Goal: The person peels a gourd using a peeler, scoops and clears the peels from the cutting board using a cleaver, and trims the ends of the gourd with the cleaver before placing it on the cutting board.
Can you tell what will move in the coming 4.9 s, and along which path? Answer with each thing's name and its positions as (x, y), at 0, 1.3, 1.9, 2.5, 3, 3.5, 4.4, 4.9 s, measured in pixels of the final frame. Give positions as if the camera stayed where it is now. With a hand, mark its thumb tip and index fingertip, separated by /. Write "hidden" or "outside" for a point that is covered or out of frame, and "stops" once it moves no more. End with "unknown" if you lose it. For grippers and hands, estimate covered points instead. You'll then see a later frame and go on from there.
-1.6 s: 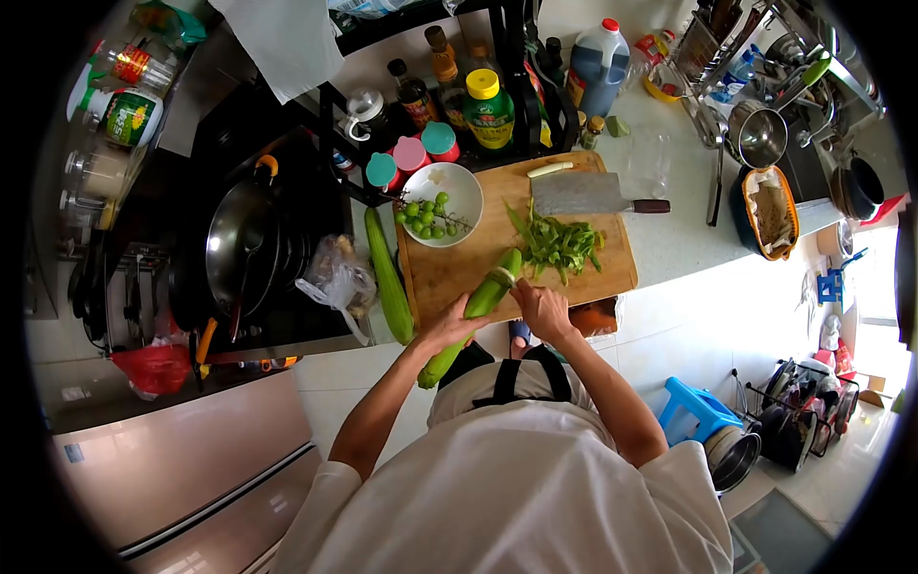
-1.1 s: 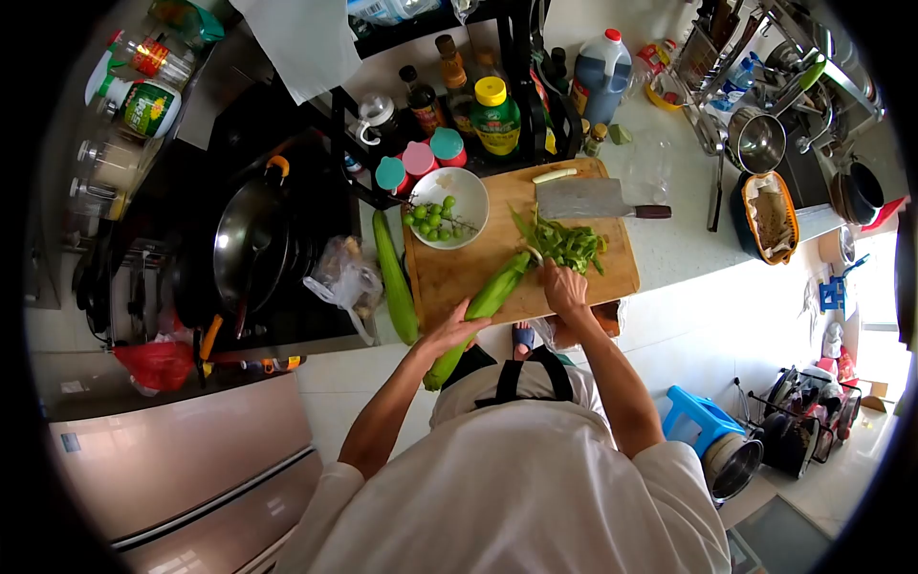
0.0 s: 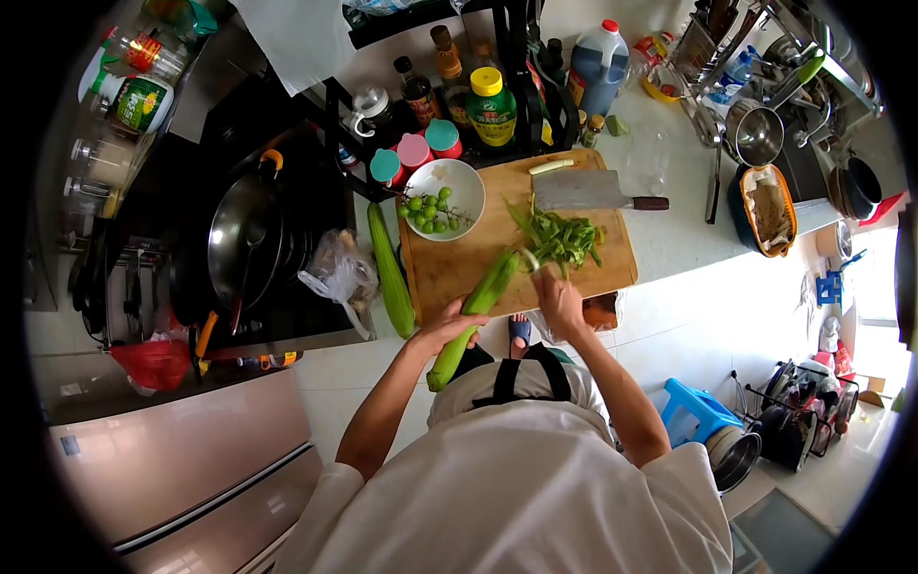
long peeled green gourd: (472, 317) (472, 308) (468, 305) (464, 314) (460, 315) (463, 317) (476, 297) (477, 294)
white vegetable peeler: (532, 263) (511, 271) (508, 257) (522, 254) (504, 259) (550, 255) (503, 275) (524, 253)
left hand: (488, 318)/(484, 306) (483, 305)/(475, 302) (491, 292)/(485, 282) (476, 298)/(473, 306) (475, 298)/(473, 310) (481, 300)/(477, 304) (487, 309)/(474, 281) (483, 308)/(463, 278)
right hand: (536, 280)/(541, 278) (518, 284)/(522, 287) (514, 269)/(520, 267) (522, 269)/(530, 271) (507, 272)/(514, 272) (550, 262)/(559, 261) (510, 287)/(516, 289) (525, 262)/(534, 265)

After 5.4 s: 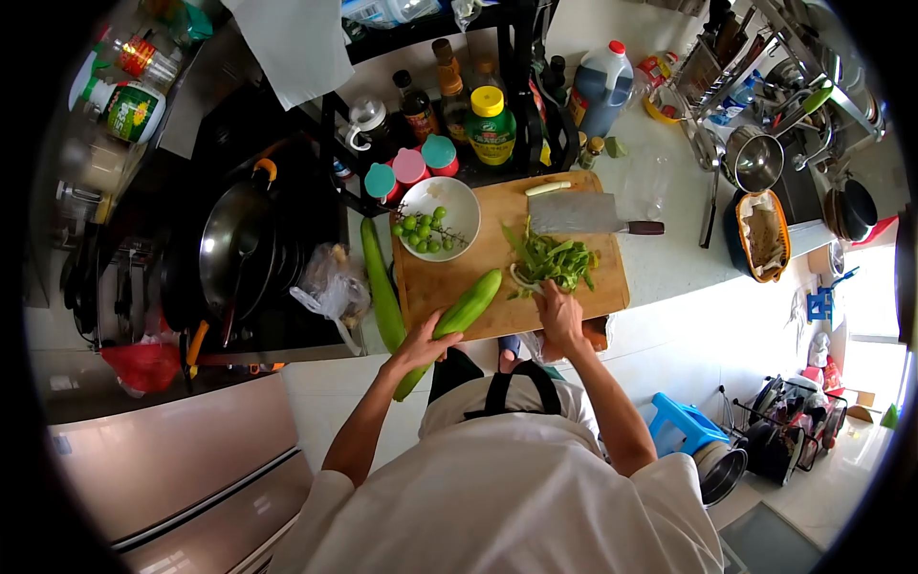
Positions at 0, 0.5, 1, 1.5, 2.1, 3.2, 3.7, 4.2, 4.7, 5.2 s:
long peeled green gourd: (450, 324) (466, 314) (505, 315) (486, 328) (488, 328) (449, 288) (466, 322) (457, 374) (457, 395) (441, 364)
steel cleaver with dark red handle: (577, 214) (574, 215) (595, 261) (526, 328) (530, 325) (547, 306) (526, 310) (448, 328) (434, 341) (455, 305)
left hand: (461, 338)/(456, 310) (463, 341)/(468, 306) (507, 334)/(499, 299) (480, 342)/(477, 316) (485, 343)/(476, 318) (437, 269)/(473, 260) (486, 264)/(501, 279) (460, 283)/(486, 294) (486, 286)/(515, 300) (430, 280)/(459, 279)
right hand: (538, 295)/(543, 285) (623, 235)/(622, 207) (627, 312)/(636, 285) (573, 383)/(569, 361) (573, 364)/(573, 353) (576, 363)/(575, 350) (587, 367)/(592, 320) (539, 347)/(545, 309) (529, 358)/(537, 318) (533, 341)/(549, 300)

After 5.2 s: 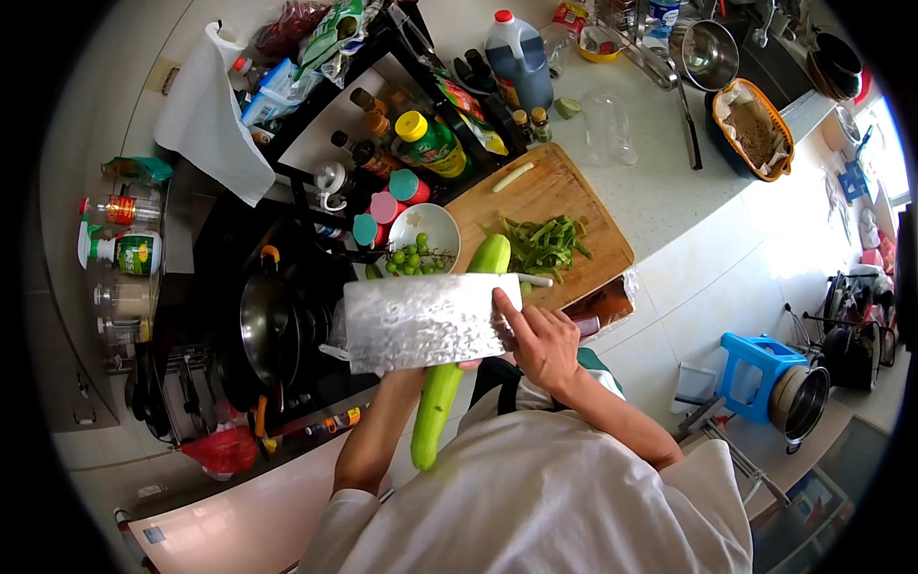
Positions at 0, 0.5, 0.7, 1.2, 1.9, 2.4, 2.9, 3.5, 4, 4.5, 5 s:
long peeled green gourd: (445, 376) (443, 380) (444, 379) (446, 372) (450, 391) (450, 379) (452, 357) (464, 306) (465, 305) (450, 380) (446, 368)
steel cleaver with dark red handle: (433, 320) (424, 329) (428, 328) (437, 315) (419, 348) (433, 328) (475, 288) (406, 380) (409, 375) (437, 329) (452, 313)
left hand: (411, 304)/(439, 294) (408, 311)/(434, 297) (413, 309)/(437, 298) (429, 292)/(460, 294) (417, 304)/(449, 295) (411, 304)/(449, 298) (451, 314)/(486, 337) (448, 284)/(482, 298) (451, 284)/(485, 309) (419, 297)/(454, 310) (440, 310)/(471, 327)
right hand: (508, 332)/(499, 289) (500, 333)/(489, 295) (505, 331)/(493, 293) (515, 325)/(504, 285) (501, 346)/(481, 310) (512, 335)/(495, 297) (549, 313)/(531, 279) (488, 374)/(465, 339) (491, 371)/(466, 334) (513, 338)/(499, 301) (532, 329)/(514, 290)

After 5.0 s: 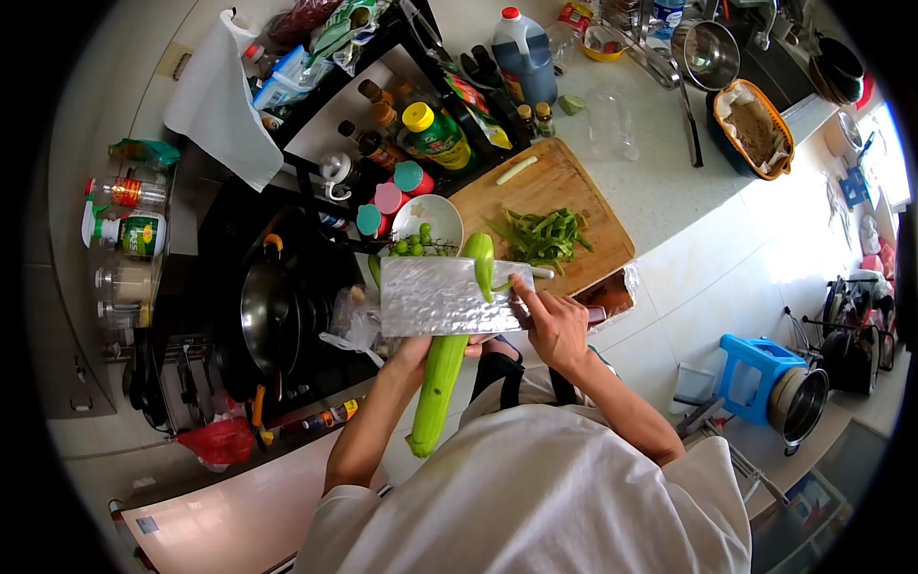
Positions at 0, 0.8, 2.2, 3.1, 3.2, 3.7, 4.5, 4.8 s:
long peeled green gourd: (448, 352) (471, 283) (447, 310) (458, 349) (461, 342) (442, 322) (444, 335) (442, 351)
steel cleaver with dark red handle: (455, 297) (417, 347) (516, 228) (438, 293) (451, 282) (547, 215) (512, 289) (470, 313)
left hand: (443, 294)/(474, 311) (450, 265)/(487, 287) (468, 293)/(462, 271) (459, 286)/(484, 295) (461, 286)/(488, 299) (431, 274)/(456, 276) (419, 344)/(420, 339) (381, 386)/(418, 366)
right hand: (534, 316)/(516, 275) (499, 347)/(479, 310) (562, 288)/(555, 255) (516, 314)/(497, 272) (527, 309)/(508, 267) (548, 274)/(549, 274) (544, 314)/(538, 298) (535, 336)/(519, 316)

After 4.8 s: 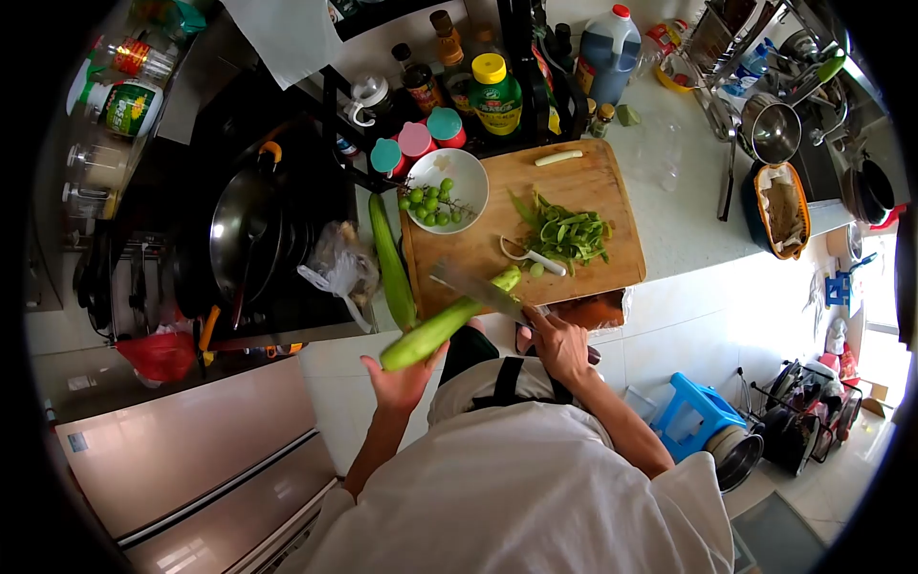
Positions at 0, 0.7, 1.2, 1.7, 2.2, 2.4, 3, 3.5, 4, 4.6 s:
long peeled green gourd: (446, 324) (463, 330) (464, 327) (468, 321) (469, 320) (469, 319) (464, 318) stops
steel cleaver with dark red handle: (479, 290) (461, 291) (466, 284) (469, 272) (472, 268) (471, 268) (480, 275) (500, 279) (519, 287) (520, 276)
left hand: (368, 348)/(415, 334) (444, 334)/(470, 332) stops
right hand: (540, 332)/(530, 308) (513, 333)/(508, 302) (513, 333)/(511, 301) (515, 327)/(514, 295) (515, 324)/(514, 295) (516, 322)/(516, 293) (527, 325)/(526, 294) (536, 329)/(541, 299) (540, 329)/(544, 315) (553, 331)/(556, 322)

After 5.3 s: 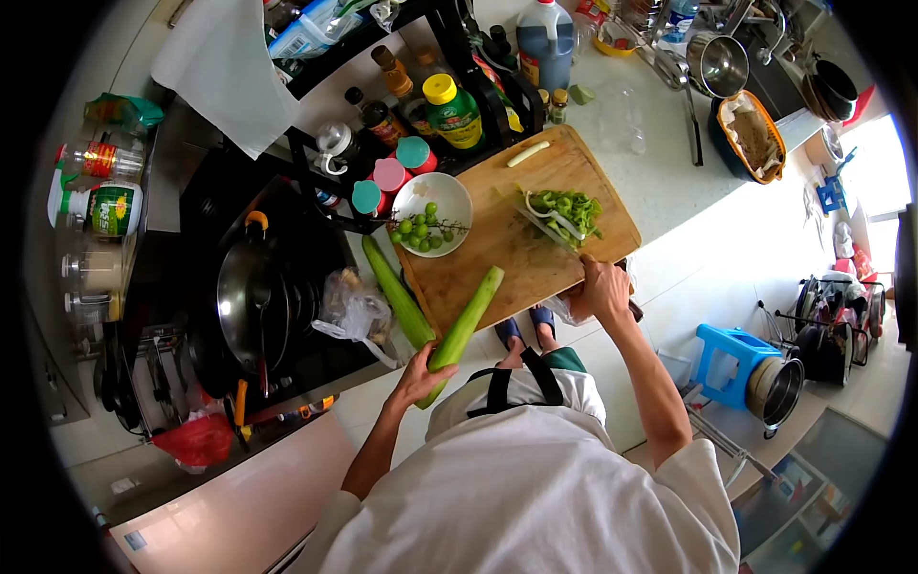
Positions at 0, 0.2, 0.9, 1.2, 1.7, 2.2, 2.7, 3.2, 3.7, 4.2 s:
long peeled green gourd: (460, 334) (461, 329) (473, 288) (479, 278) stops
white vegetable peeler: (558, 220) (555, 216) (555, 216) (555, 216) (555, 216) (555, 216) (555, 216) (555, 216) (555, 216) (592, 214)
steel cleaver with dark red handle: (539, 221) (539, 239) (566, 257) (585, 261) (592, 250) (577, 252) (606, 197) (602, 217) (655, 212) (656, 212)
left hand: (457, 369)/(444, 347) (462, 360)/(448, 340) (474, 303)/(458, 284) (542, 264)/(551, 256) (576, 225)/(586, 220) (495, 221)/(501, 200) (491, 292)/(490, 275) (567, 258)/(569, 243) (580, 214)/(580, 212) (561, 212)/(551, 190)
right hand: (584, 279)/(585, 266) (573, 283)/(575, 277) (616, 288)/(613, 265) (623, 284)/(620, 261) (619, 269)/(616, 249) (626, 284)/(624, 262) (610, 250)/(608, 267) (615, 268)/(610, 286) (665, 262)/(663, 276) (670, 263)/(671, 276)

